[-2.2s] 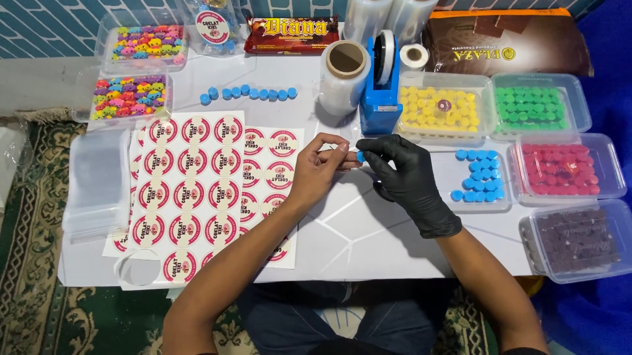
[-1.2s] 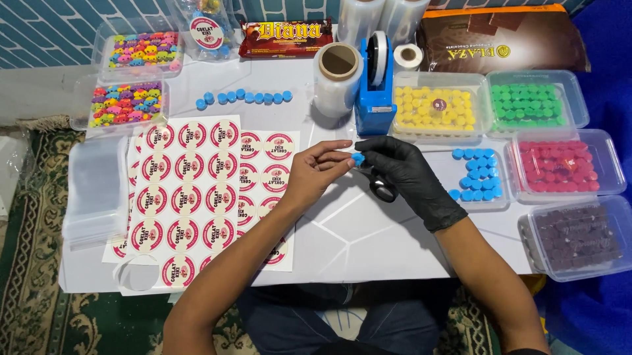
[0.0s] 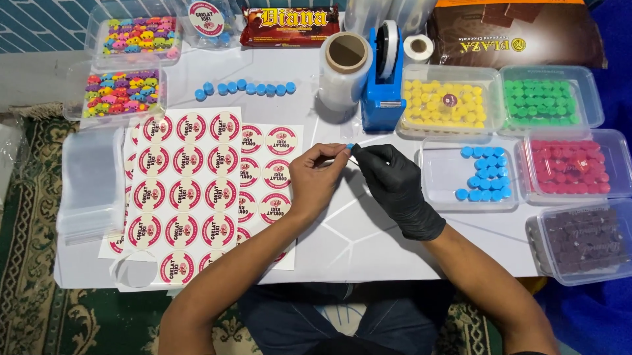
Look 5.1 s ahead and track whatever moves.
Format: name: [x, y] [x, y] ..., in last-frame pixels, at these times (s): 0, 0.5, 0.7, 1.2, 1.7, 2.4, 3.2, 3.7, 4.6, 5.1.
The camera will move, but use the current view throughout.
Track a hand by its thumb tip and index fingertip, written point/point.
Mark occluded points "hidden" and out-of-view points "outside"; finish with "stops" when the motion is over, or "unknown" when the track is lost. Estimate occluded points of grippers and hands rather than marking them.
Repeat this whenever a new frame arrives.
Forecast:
small round blue candy in clear wrap: [351, 147] [353, 146] [353, 146] [360, 149] [362, 154] stops
left hand: [348, 151]/[345, 151] [348, 149]/[345, 147] [349, 148]/[345, 143] [356, 153]/[354, 146] [357, 154]/[356, 140] [359, 158]/[362, 156] [355, 161]/[361, 155] [359, 163]/[363, 159] [358, 163]/[364, 157] [353, 158]/[358, 153]
right hand: [365, 158]/[355, 154] [357, 165]/[355, 158] [384, 144]/[383, 136] [356, 158]/[363, 144] [357, 158]/[363, 148] [365, 158]/[367, 153] [369, 153]/[365, 159] [364, 156]/[363, 154] [365, 165]/[366, 154] [366, 159]/[368, 154]

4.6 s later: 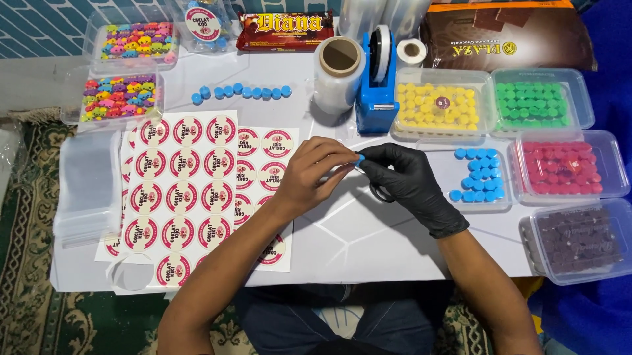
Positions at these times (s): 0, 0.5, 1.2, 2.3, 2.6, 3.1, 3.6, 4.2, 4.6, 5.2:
left hand: [353, 165]/[359, 159] [348, 160]/[353, 155] [355, 169]/[362, 163] [358, 172]/[365, 163] [355, 168]/[357, 144] [352, 161]/[355, 153] [351, 159]/[355, 153] [349, 163]/[354, 162] [358, 167]/[360, 166] [352, 168]/[356, 159]
right hand: [360, 167]/[361, 156] [361, 161]/[363, 156] [366, 156]/[366, 156] [366, 154]/[366, 158] [363, 154]/[366, 152] [354, 160]/[356, 148] [357, 164]/[361, 153] [360, 161]/[364, 157] [362, 159]/[360, 157] [367, 160]/[360, 164]

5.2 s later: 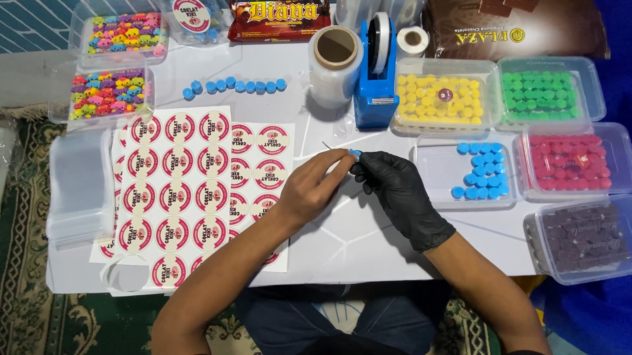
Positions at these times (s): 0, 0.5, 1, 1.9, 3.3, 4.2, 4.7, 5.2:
left hand: [350, 167]/[354, 158] [354, 170]/[362, 164] [349, 160]/[352, 150] [350, 165]/[352, 163] [347, 169]/[357, 166] [350, 161]/[351, 150] [352, 164]/[352, 163] [356, 168]/[360, 169]
right hand: [366, 157]/[359, 161] [364, 157]/[361, 155] [358, 157]/[360, 152] [357, 160]/[359, 156] [360, 161]/[359, 151] [357, 163]/[361, 154] [354, 165]/[356, 159] [362, 164]/[359, 157]

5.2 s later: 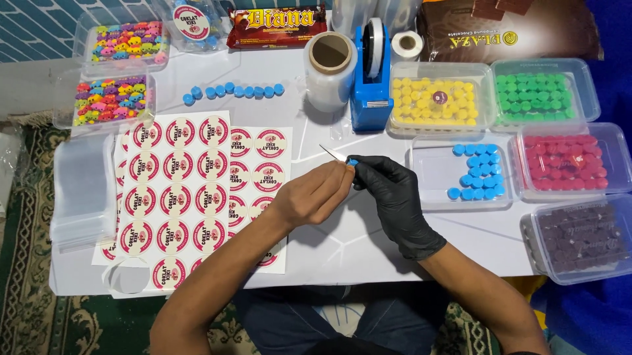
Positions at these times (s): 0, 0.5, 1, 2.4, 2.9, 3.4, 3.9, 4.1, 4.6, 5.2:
small round blue candy in clear wrap: [353, 163] [357, 155] [351, 159] [346, 155] [345, 158] [347, 164] [341, 154] [342, 155] [341, 155] [347, 163]
left hand: [350, 170]/[354, 171] [344, 171]/[336, 154] [344, 170]/[349, 167] [336, 157]/[341, 152] [339, 162]/[343, 158] [342, 169]/[344, 165] [336, 156]/[341, 158] [337, 157]/[343, 161] [336, 158]/[342, 160] [342, 165]/[350, 170]
right hand: [357, 166]/[354, 159] [360, 159]/[362, 152] [352, 166]/[353, 156] [350, 162]/[354, 151] [348, 157]/[347, 149] [354, 165]/[352, 158] [349, 161]/[346, 148] [349, 161]/[347, 150] [346, 161]/[345, 154] [358, 160]/[357, 163]

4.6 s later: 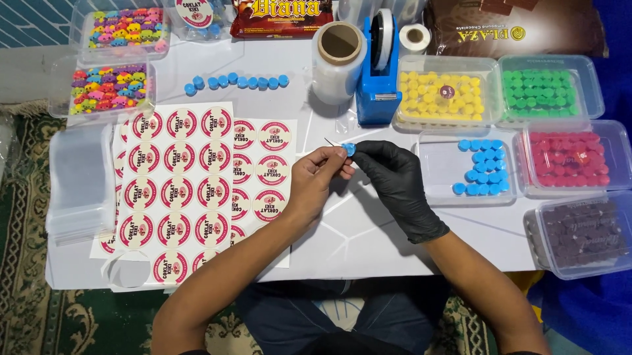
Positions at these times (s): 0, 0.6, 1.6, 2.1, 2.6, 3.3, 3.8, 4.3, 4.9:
small round blue candy in clear wrap: [349, 149] [354, 157] [345, 149] [345, 149] [357, 153] [319, 122] [312, 118] stops
left hand: [343, 151]/[348, 154] [350, 158]/[356, 164] [341, 152]/[347, 156] [341, 154]/[344, 154] [352, 160]/[353, 159] [315, 124]/[319, 128] stops
right hand: [353, 155]/[353, 147] [365, 154]/[364, 157] [371, 147]/[371, 139] [347, 158]/[350, 147] [357, 156]/[359, 150] [401, 120]/[401, 116] [389, 83]/[396, 79] [381, 81]/[388, 77] [392, 85]/[407, 69]

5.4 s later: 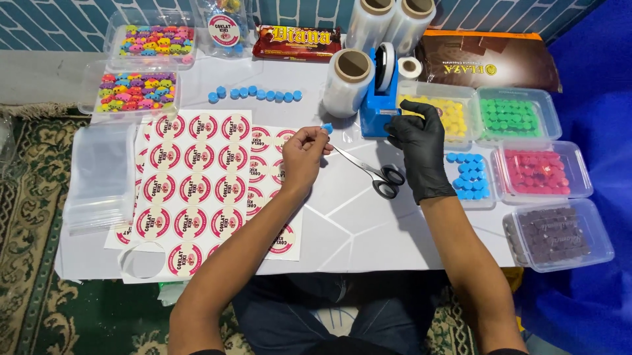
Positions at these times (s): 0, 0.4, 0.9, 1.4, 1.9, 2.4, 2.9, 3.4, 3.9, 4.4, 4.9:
small round blue candy in clear wrap: [327, 128] [328, 129] [329, 129] [329, 130] [344, 143] [357, 155] [361, 158] [361, 159] [363, 161] [361, 152] [362, 153]
left hand: [326, 131]/[327, 133] [327, 133]/[328, 134] [327, 134]/[328, 135] [328, 133]/[329, 136] [338, 141]/[346, 146] [351, 154]/[356, 161] [355, 158]/[359, 165] [357, 160]/[361, 165] [358, 161]/[364, 165] [357, 157]/[361, 154] [360, 156]/[361, 154]
right hand: [392, 118]/[403, 105] [389, 125]/[410, 109] [385, 123]/[421, 109] [376, 131]/[412, 113] [362, 155]/[390, 104] [366, 168]/[375, 116] [368, 166]/[380, 114] [367, 166]/[379, 113] [370, 162]/[396, 107] [369, 155]/[391, 131] [366, 158]/[386, 128]

